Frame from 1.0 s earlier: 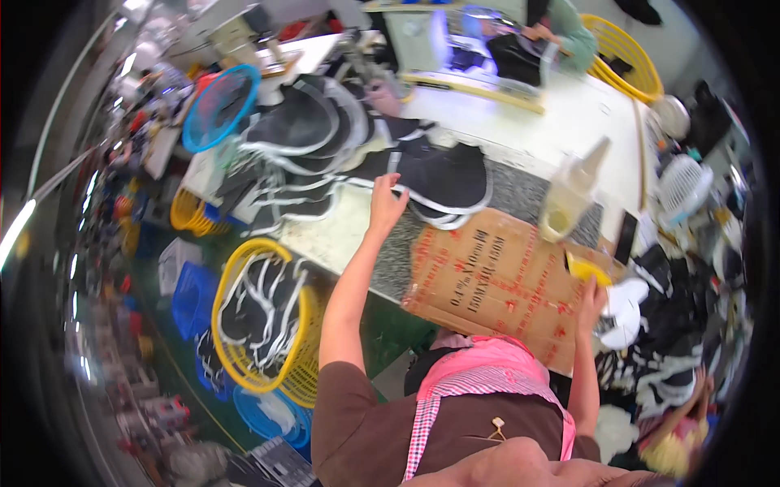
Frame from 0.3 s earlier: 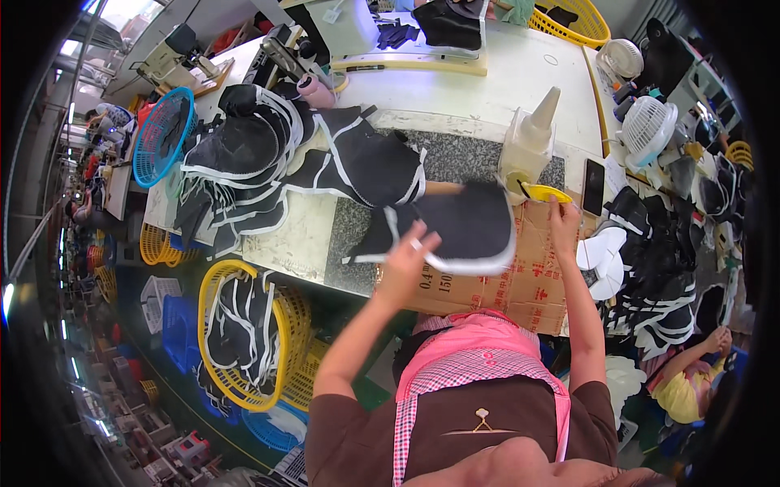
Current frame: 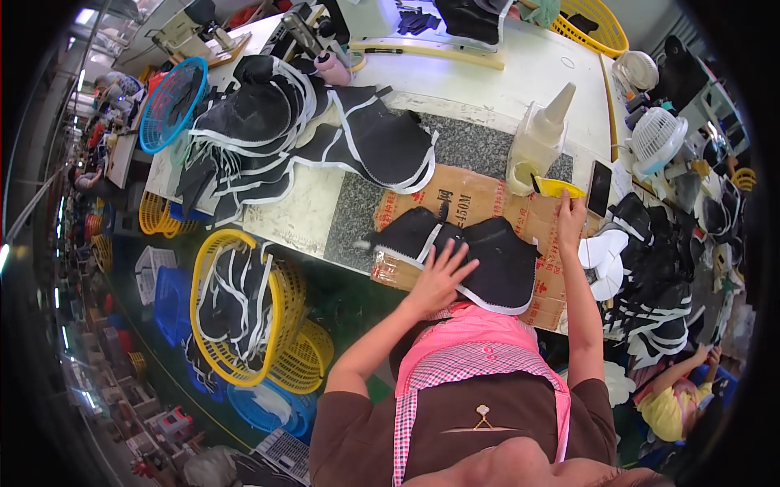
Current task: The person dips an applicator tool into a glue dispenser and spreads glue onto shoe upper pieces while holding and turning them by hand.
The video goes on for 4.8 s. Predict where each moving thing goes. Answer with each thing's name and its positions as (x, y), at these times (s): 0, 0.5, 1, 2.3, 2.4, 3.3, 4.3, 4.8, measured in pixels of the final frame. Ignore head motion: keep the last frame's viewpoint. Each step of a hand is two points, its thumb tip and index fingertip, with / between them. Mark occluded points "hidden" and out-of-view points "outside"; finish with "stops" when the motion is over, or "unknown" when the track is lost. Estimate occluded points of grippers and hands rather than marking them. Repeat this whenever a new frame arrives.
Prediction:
black shoe upper with white trim: (468, 252) (471, 246) (466, 242) (462, 245) (462, 246) (455, 246) (470, 242) (459, 239)
yellow glue brush: (557, 187) (525, 182) (467, 181) (455, 215) (454, 221) (438, 239) (543, 175) (445, 198)
left hand: (455, 289)/(473, 263) (444, 254)/(462, 221) (445, 255)/(460, 222) (417, 229)/(427, 227) (418, 230)/(427, 228) (410, 236)/(425, 230) (415, 234)/(421, 230) (422, 240)/(425, 233)
right hand: (564, 190)/(559, 201) (533, 181)/(531, 189) (474, 178)/(478, 178) (466, 219)/(460, 211) (465, 225)/(457, 216) (447, 238)/(445, 233) (540, 175)/(540, 176) (444, 203)/(449, 201)

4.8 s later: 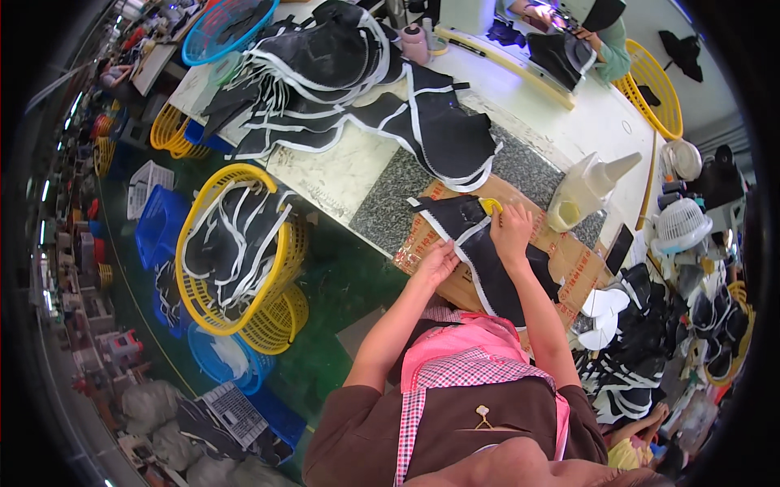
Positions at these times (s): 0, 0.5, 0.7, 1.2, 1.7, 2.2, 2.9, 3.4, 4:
yellow glue brush: (492, 207) (484, 209) (465, 212) (491, 205) (566, 235) (553, 220) (480, 254) (487, 243) (531, 262)
left hand: (449, 238)/(454, 233) (454, 241)/(459, 233) (454, 243)/(459, 232) (458, 247)/(459, 231) (453, 243)/(452, 225) (461, 266)/(455, 254) (465, 274)/(456, 255) (465, 270)/(456, 249) (456, 263)/(446, 243)
right hand: (490, 211)/(495, 212) (488, 213)/(488, 211) (474, 211)/(473, 210) (497, 209)/(506, 211) (562, 241)/(562, 237) (559, 221)/(557, 220) (495, 251)/(486, 245) (500, 249)/(496, 244) (543, 266)/(539, 261)

